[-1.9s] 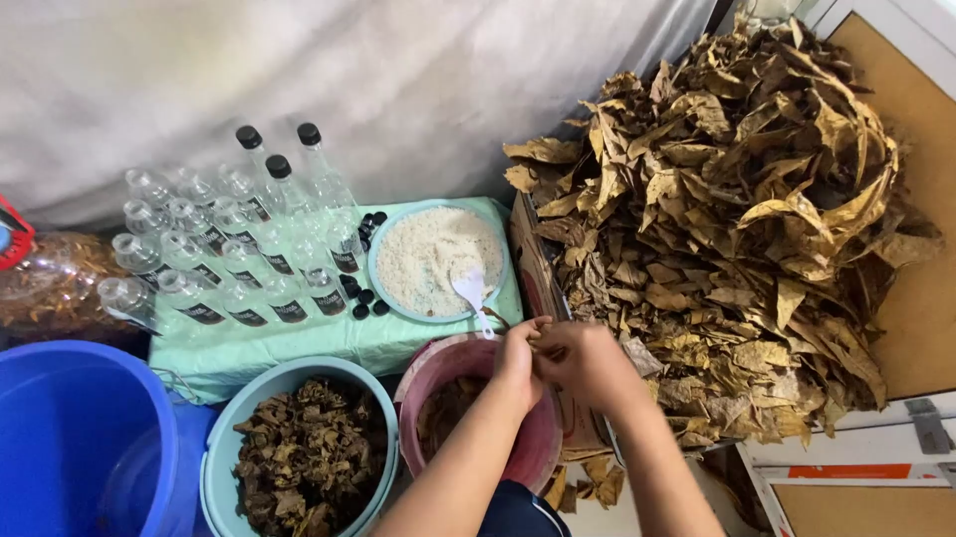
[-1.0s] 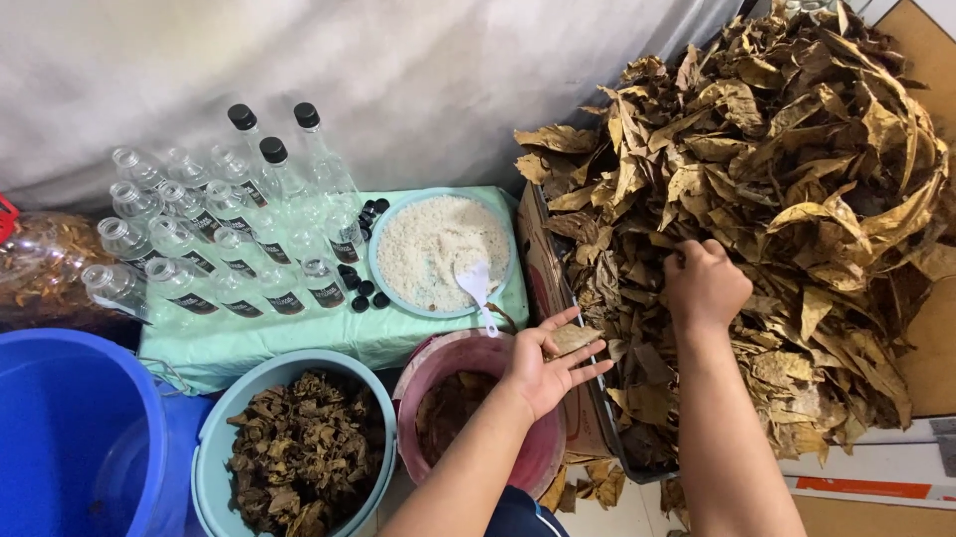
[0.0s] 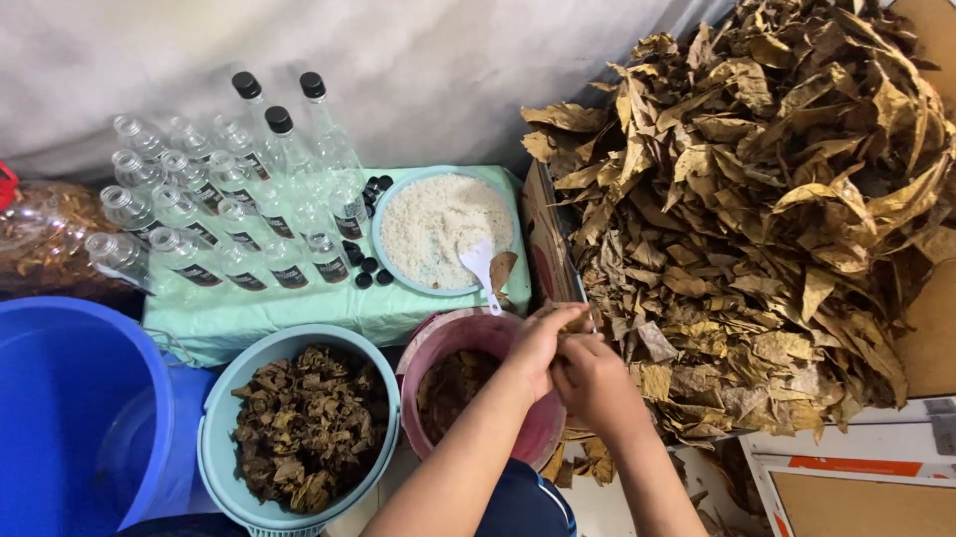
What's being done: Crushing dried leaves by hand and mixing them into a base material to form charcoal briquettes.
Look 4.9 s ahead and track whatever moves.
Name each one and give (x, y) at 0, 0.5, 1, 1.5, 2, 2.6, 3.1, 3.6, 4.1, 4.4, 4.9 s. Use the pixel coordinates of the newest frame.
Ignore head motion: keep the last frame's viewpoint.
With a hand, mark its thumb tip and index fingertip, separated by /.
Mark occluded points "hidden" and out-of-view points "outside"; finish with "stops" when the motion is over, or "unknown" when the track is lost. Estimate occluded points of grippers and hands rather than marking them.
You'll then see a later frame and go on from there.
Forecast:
handful of dried leaves: (577, 324) (458, 332) (454, 344) hidden hidden (372, 354) (312, 373) (329, 436) (366, 401) hidden hidden
left hand: (578, 307)/(583, 305) (446, 297)/(452, 323) (451, 319)/(458, 321) (413, 327)/(407, 356) (410, 341)/(415, 347) (359, 307)/(371, 337) (293, 363)/(306, 349) (293, 389)/(324, 401) (354, 385)/(367, 381) (308, 387)/(341, 375) (296, 381)/(326, 388)
right hand: (558, 366)/(559, 360) (501, 315)/(501, 302) (494, 305)/(497, 299) (512, 297)/(516, 297) (501, 291)/(509, 294) (375, 349)/(367, 342) (329, 348)/(308, 335) (400, 375)/(398, 354) (392, 340)/(393, 314) (330, 367)/(314, 344) (305, 394)/(298, 354)

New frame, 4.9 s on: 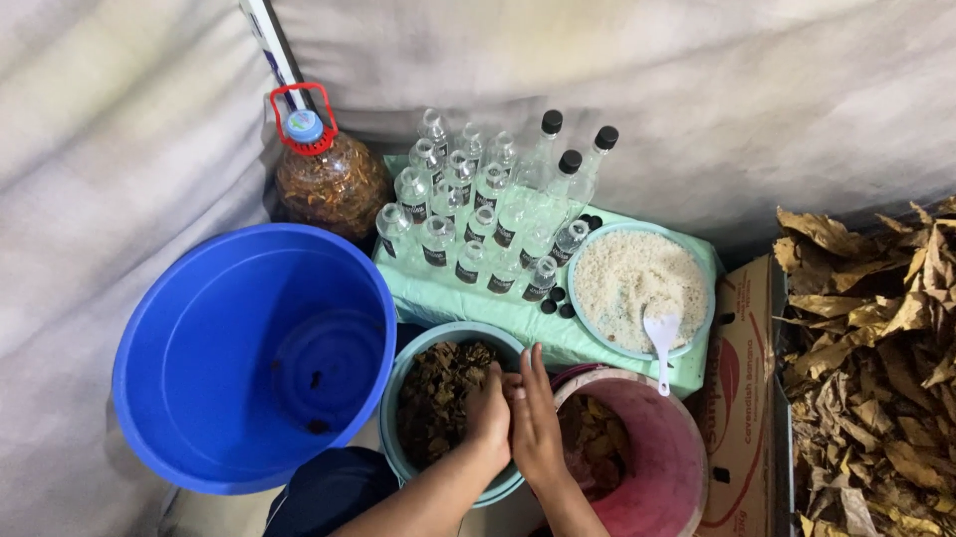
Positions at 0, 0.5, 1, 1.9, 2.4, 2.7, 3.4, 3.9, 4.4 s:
left hand: (491, 367)/(517, 388) (503, 361)/(530, 385) (517, 394)/(532, 385) (521, 392)/(547, 418) (500, 394)/(519, 407) (489, 388)/(492, 385) (519, 399)/(523, 398) (621, 400)/(627, 404) (782, 412)/(784, 418)
right hand: (517, 393)/(520, 352) (549, 396)/(536, 365) (544, 400)/(542, 369) (533, 399)/(516, 389) (512, 405)/(517, 378) (484, 411)/(499, 379) (690, 405)/(716, 390) (946, 422)/outside (955, 417)/outside

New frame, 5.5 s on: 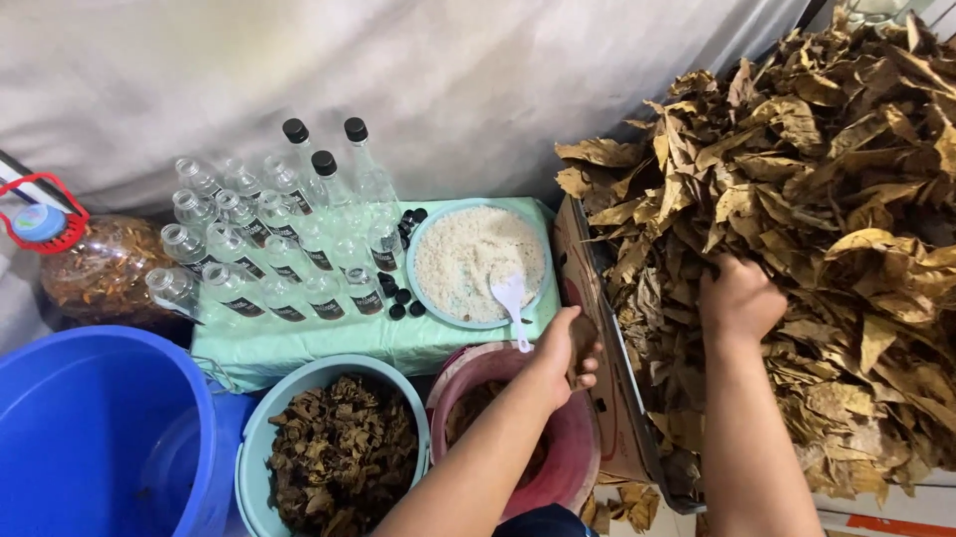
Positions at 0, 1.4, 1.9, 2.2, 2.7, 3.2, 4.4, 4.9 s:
handful of dried leaves: (581, 343) (421, 367) (344, 412) (291, 419) (296, 416) hidden hidden hidden
left hand: (578, 305)/(594, 328) (423, 359)/(431, 353) (337, 380)/(355, 385) (279, 403)/(308, 394) (281, 406)/(298, 394) (325, 398)/(325, 376) (329, 386)/(325, 367) (323, 387)/(340, 380)
right hand: (707, 276)/(715, 269) (447, 466)/(423, 413) (319, 416)/(307, 409) (258, 472)/(249, 433) (286, 449)/(279, 407) (343, 416)/(313, 411) (344, 414)/(321, 422) (328, 413)/(311, 449)

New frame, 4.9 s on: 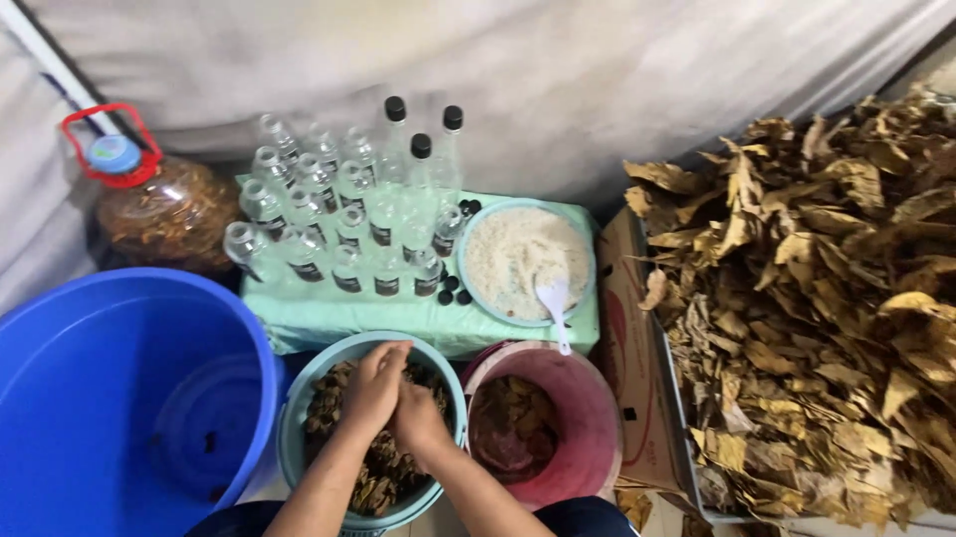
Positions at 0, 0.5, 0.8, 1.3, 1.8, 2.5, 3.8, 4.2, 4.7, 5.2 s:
handful of dried leaves: hidden hidden hidden hidden (821, 483) (805, 466) (439, 380) hidden hidden hidden
left hand: (402, 351)/(412, 347) (414, 362)/(426, 359) (441, 374)/(450, 382) (626, 411)/(633, 414) (742, 446)/(748, 447) (751, 452)/(742, 443) (416, 331)/(425, 344) (405, 372)/(408, 343) (409, 370)/(404, 344) (411, 351)/(394, 322)
right hand: (402, 378)/(381, 410) (413, 414)/(416, 379) (531, 375)/(530, 357) (840, 490)/(869, 484) (809, 510)/(823, 471) (804, 493)/(810, 469) (438, 388)/(429, 376) (422, 368)/(403, 358) (441, 364)/(428, 345) (422, 372)/(400, 364)

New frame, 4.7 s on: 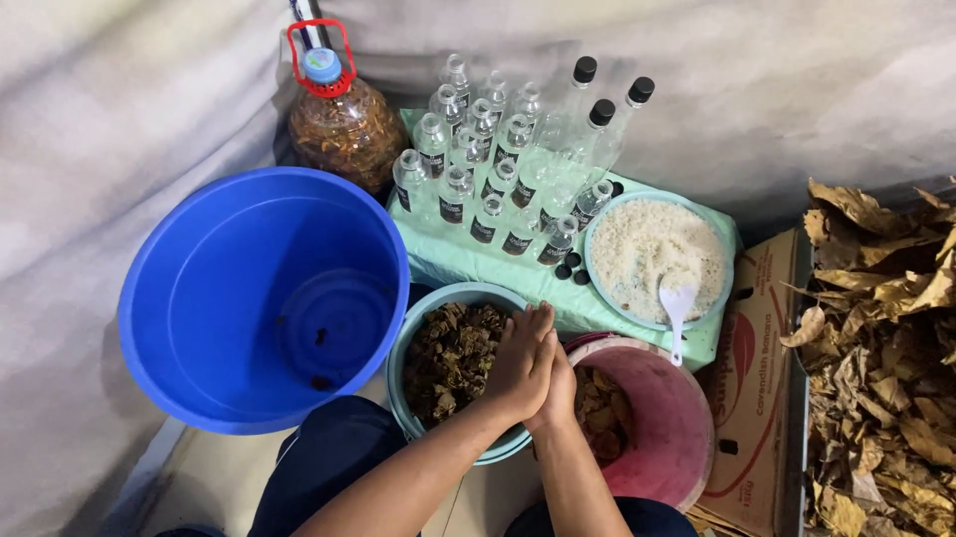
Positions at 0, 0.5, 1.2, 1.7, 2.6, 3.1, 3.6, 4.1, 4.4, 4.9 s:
left hand: (521, 334)/(518, 307) (534, 315)/(524, 283) (511, 319)/(539, 330) (517, 322)/(530, 333) (530, 324)/(520, 323) (546, 311)/(529, 312) (621, 400)/(614, 392) outside/(845, 530) outside outside/(872, 509)
right hand: (557, 338)/(544, 315) (542, 339)/(518, 325) (535, 340)/(542, 307) (527, 322)/(513, 294) (538, 318)/(543, 314) (553, 338)/(567, 317) (919, 485)/(919, 471) outside outside outside

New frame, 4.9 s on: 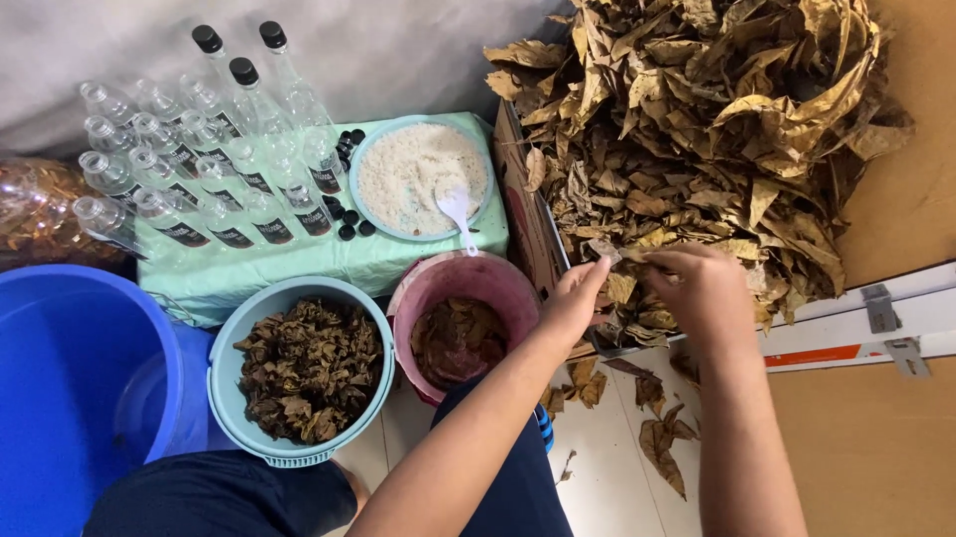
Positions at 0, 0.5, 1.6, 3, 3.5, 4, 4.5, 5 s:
handful of dried leaves: (627, 260) (536, 265) (564, 298) (322, 288) (213, 354) (246, 320) hidden hidden
left hand: (607, 260)/(590, 270) (548, 257)/(555, 259) (555, 267)/(560, 280) (302, 254)/(332, 267) (146, 317)/(179, 340) (240, 319)/(220, 293) (283, 309)/(272, 273) (237, 296)/(247, 272)
right hand: (646, 268)/(649, 258) (624, 325)/(615, 285) (565, 305)/(549, 288) (308, 299)/(298, 296) (218, 350)/(197, 342) (253, 317)/(237, 318) (247, 308)/(234, 317) (308, 337)/(300, 331)

